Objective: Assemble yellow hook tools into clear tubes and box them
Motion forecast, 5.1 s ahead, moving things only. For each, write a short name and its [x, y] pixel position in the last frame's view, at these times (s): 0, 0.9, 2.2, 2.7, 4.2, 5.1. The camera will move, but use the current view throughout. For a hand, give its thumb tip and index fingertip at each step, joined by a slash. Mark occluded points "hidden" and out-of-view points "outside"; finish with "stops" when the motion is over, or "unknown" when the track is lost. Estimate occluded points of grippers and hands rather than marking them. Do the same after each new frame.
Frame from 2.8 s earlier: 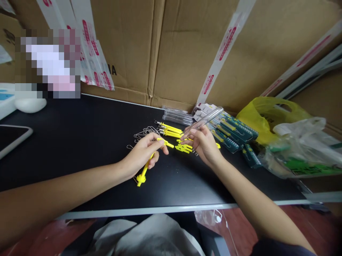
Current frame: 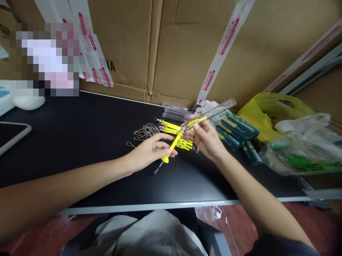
clear plastic tube: [209, 114] [219, 110] [195, 127] [195, 128] [191, 131] [168, 114]
yellow hook rod assembly: [181, 134] [190, 126] [194, 129] [194, 130] [189, 132] [167, 115]
left hand: [175, 150]/[174, 139] [172, 148]/[167, 144] [169, 149]/[164, 145] [169, 150]/[166, 147] [172, 148]/[173, 149] [150, 111]/[148, 128]
right hand: [194, 124]/[190, 118] [203, 117]/[200, 110] [177, 138]/[179, 136] [177, 140]/[179, 139] [171, 143]/[174, 145] [195, 148]/[194, 147]

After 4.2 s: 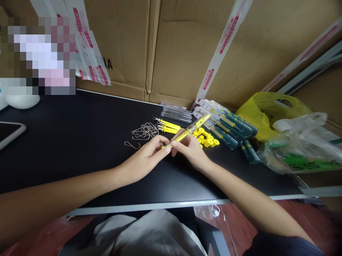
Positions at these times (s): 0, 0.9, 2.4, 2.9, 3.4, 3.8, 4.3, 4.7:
clear plastic tube: [189, 130] [167, 114] [169, 125] [169, 126] [169, 123] [170, 125] [170, 122] [170, 122]
yellow hook rod assembly: [188, 132] [166, 114] [168, 125] [168, 126] [168, 123] [169, 125] [169, 122] [169, 122]
left hand: [170, 147]/[171, 148] [148, 111]/[146, 127] [152, 117]/[145, 133] [152, 118]/[146, 134] [150, 117]/[147, 132] [152, 118]/[148, 133] [150, 117]/[146, 132] [149, 116]/[146, 132]
right hand: [170, 142]/[173, 145] [193, 148]/[193, 146] [197, 124]/[196, 126] [194, 125]/[194, 124] [206, 115]/[199, 115] [192, 129]/[192, 124] [202, 119]/[201, 116] [206, 118]/[204, 114]

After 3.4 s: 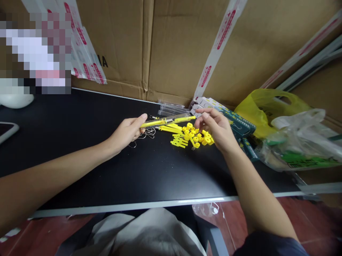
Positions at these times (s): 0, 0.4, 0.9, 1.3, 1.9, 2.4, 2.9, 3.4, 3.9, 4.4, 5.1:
clear plastic tube: [165, 121] [166, 123] [166, 120] [166, 120] [167, 120] [167, 123] [168, 124] [167, 125] [168, 127] [166, 126] [165, 122]
yellow hook rod assembly: [164, 121] [165, 123] [165, 120] [165, 120] [165, 121] [166, 123] [166, 124] [166, 125] [167, 128] [165, 126] [164, 122]
yellow end cap: hidden hidden [198, 115] [200, 115] [198, 117] [194, 120] [194, 121] [194, 121] [194, 126] [192, 125] [192, 117]
right hand: [202, 112]/[195, 112] [190, 127]/[190, 122] [199, 116]/[198, 113] [202, 116]/[201, 112] [200, 118]/[199, 113] [197, 120]/[196, 116] [195, 123]/[195, 117] [195, 124]/[195, 118] [195, 121]/[192, 120] [195, 122]/[189, 122] [194, 130]/[192, 129]

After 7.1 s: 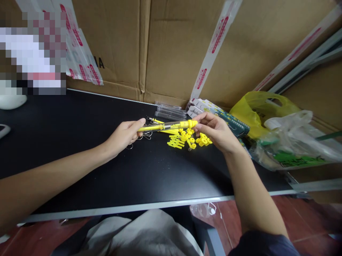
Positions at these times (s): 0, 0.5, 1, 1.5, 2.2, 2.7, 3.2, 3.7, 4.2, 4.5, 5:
right hand: [194, 126]/[194, 122] [193, 122]/[194, 126] [193, 120]/[194, 133] [192, 121]/[194, 137] [192, 123]/[198, 137] [193, 120]/[194, 121] [192, 123]/[193, 119] [192, 118]/[195, 127] [197, 115]/[191, 137] [191, 123]/[192, 123] [190, 121]/[194, 129]

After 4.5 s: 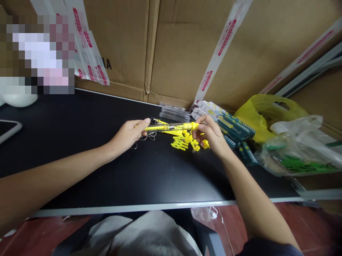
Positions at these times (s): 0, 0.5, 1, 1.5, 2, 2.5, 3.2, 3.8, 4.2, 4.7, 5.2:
clear plastic tube: [167, 128] [168, 129] [168, 130] [170, 127] [170, 128] [170, 127] [170, 127] [172, 119] stops
yellow hook rod assembly: [166, 128] [167, 129] [167, 130] [169, 127] [169, 128] [169, 127] [169, 127] [169, 119] stops
left hand: [150, 119]/[145, 134] [151, 120]/[145, 136] [151, 121]/[145, 136] [155, 124]/[151, 134] [158, 125]/[153, 136] [156, 122]/[153, 137] [157, 122]/[155, 136] [147, 116]/[143, 115] [146, 114]/[137, 114] stops
right hand: [196, 125]/[197, 125] [194, 123]/[198, 131] [197, 121]/[198, 136] [196, 126]/[195, 120] [197, 124]/[196, 123] [195, 128]/[197, 121] [197, 125]/[197, 120] [197, 124]/[199, 120] [196, 125]/[201, 119] [193, 129]/[200, 122] [195, 126]/[204, 124]

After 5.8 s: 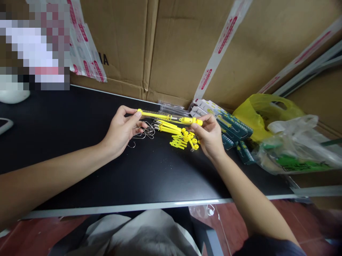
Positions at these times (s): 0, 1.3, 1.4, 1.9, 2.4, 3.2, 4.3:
right hand: [192, 124]/[200, 123] [192, 127]/[195, 118] [191, 128]/[191, 120] [191, 126]/[191, 117] [189, 128]/[189, 121] stops

